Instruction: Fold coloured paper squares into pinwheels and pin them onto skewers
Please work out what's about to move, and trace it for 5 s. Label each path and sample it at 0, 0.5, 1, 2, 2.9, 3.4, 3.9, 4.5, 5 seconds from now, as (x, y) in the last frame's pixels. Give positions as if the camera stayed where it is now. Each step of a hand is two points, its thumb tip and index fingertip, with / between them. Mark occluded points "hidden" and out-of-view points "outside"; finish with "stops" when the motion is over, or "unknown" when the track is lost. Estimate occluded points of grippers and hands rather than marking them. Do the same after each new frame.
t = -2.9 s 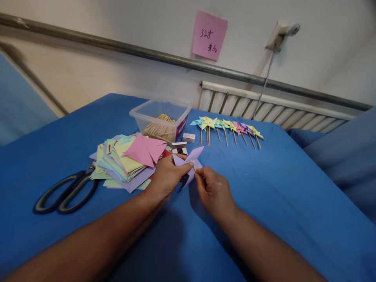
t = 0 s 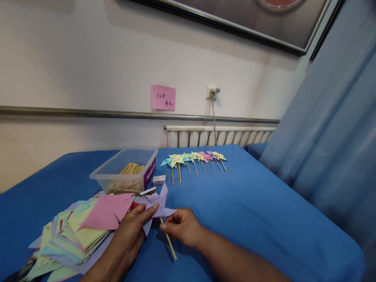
purple paper pinwheel on a skewer: (158, 206) (155, 205) (168, 184) (189, 159) (188, 159) (188, 162) stops
pink paper square with slit corners: (109, 211) (109, 211) (109, 211) (109, 211) (109, 211) (109, 211) (109, 211) (109, 211) (121, 212)
left hand: (163, 207)/(159, 206) (160, 205)/(156, 202) (158, 203)/(160, 197) (171, 214)/(170, 211) (172, 216)/(172, 212) (175, 224)/(176, 218) (173, 227)/(172, 233) (136, 201)/(135, 205) (128, 219)/(122, 205)
right hand: (157, 229)/(164, 231) (157, 242)/(163, 240) (176, 214)/(178, 218) (195, 175)/(195, 178) (194, 175)/(196, 177) (193, 175)/(194, 179) (170, 211)/(172, 216) (162, 223)/(164, 226) (163, 224)/(164, 226)

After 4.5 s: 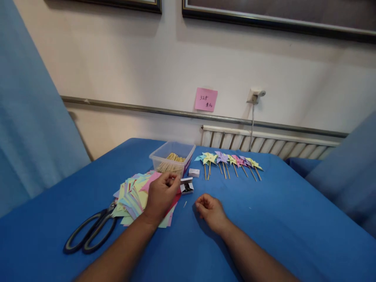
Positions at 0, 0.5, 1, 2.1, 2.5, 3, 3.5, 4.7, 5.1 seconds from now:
pink paper square with slit corners: (152, 181) (167, 184) hidden (177, 179) (205, 199) (205, 196) (202, 194) (194, 194) (194, 195)
left hand: (182, 178)/(180, 181) (173, 190)/(168, 179) unknown
right hand: (196, 204)/(197, 207) (197, 205)/(197, 208) (195, 204)/(195, 208) (202, 194)/(195, 205) (215, 185)/(201, 189) (209, 190)/(204, 189) (207, 191)/(203, 198) (199, 202)/(198, 204) (199, 201)/(202, 206)

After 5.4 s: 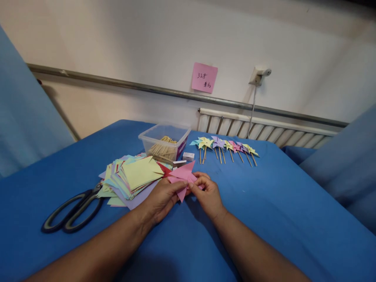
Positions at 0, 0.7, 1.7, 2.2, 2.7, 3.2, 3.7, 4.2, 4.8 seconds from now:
pink paper square with slit corners: (184, 179) (184, 180) (188, 187) (188, 192) (189, 191) (194, 182) (191, 182) (180, 175) (183, 176)
left hand: (191, 182)/(193, 176) (192, 182)/(194, 175) (189, 187)/(189, 181) (188, 190)/(190, 183) (191, 190)/(191, 182) (194, 183)/(197, 180) (192, 183)/(193, 184) (181, 175)/(182, 173) (183, 178)/(183, 176)
right hand: (190, 184)/(192, 190) (189, 184)/(192, 191) (191, 189)/(192, 180) (189, 195)/(189, 178) (188, 189)/(190, 180) (196, 178)/(200, 174) (195, 179)/(197, 174) (186, 193)/(183, 182) (186, 192)/(182, 189)

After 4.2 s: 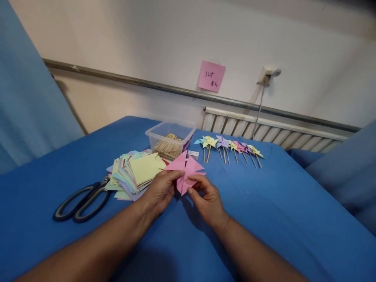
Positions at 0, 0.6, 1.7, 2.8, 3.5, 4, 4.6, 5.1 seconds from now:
pink paper square with slit corners: (185, 172) (188, 173) (192, 174) (189, 174) (195, 191) (200, 179) (198, 180) (186, 169)
left hand: (186, 172)/(187, 170) (189, 175)/(189, 173) (196, 180)/(197, 178) (192, 180)/(193, 177) (196, 194)/(200, 188) (196, 178)/(198, 176) (198, 180)/(199, 180) (184, 169)/(185, 164)
right hand: (190, 190)/(188, 179) (191, 189)/(187, 185) (197, 183)/(198, 187) (206, 176)/(203, 171) (191, 190)/(193, 187) (200, 175)/(197, 170) (199, 176)/(195, 171) (196, 186)/(198, 167)

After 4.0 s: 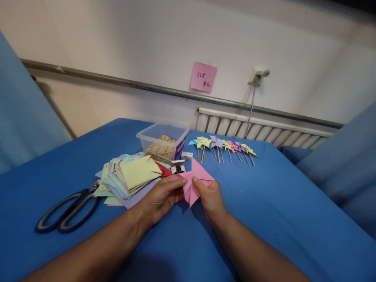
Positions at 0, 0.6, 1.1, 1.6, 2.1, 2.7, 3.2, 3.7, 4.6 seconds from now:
pink paper square with slit corners: (193, 181) (192, 182) (179, 172) (186, 176) (188, 177) (188, 178) (187, 178) (185, 180) (191, 185)
left hand: (189, 181)/(191, 178) (191, 182)/(192, 182) (177, 172)/(177, 167) (184, 179)/(185, 177) (187, 180)/(187, 178) (188, 182)/(187, 180) (189, 181)/(184, 185) (186, 181)/(186, 182) (191, 186)/(189, 187)
right hand: (193, 177)/(190, 173) (192, 178)/(189, 174) (189, 188)/(191, 169) (189, 183)/(191, 187) (189, 183)/(191, 188) (189, 182)/(190, 187) (188, 183)/(190, 188) (199, 177)/(202, 168) (191, 181)/(197, 171)

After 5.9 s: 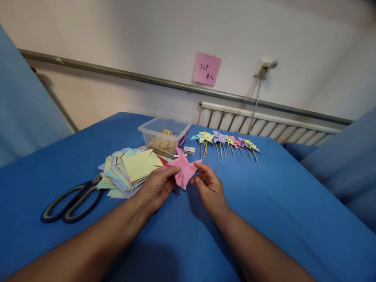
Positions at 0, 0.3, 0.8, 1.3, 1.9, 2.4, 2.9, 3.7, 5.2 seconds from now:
pink paper square with slit corners: (184, 169) (187, 171) (190, 173) (190, 174) (190, 174) (189, 174) (189, 174) (192, 175) (191, 183)
left hand: (183, 169)/(182, 165) (186, 173)/(183, 175) (190, 176)/(188, 177) (190, 176)/(189, 178) (190, 176)/(189, 178) (191, 177)/(191, 177) (191, 177)/(191, 177) (192, 177)/(193, 176) (193, 183)/(184, 186)
right hand: (194, 178)/(194, 164) (191, 178)/(191, 180) (193, 175)/(195, 180) (192, 176)/(194, 181) (192, 176)/(194, 181) (192, 176)/(194, 181) (192, 177)/(194, 182) (193, 177)/(199, 165) (189, 183)/(193, 170)

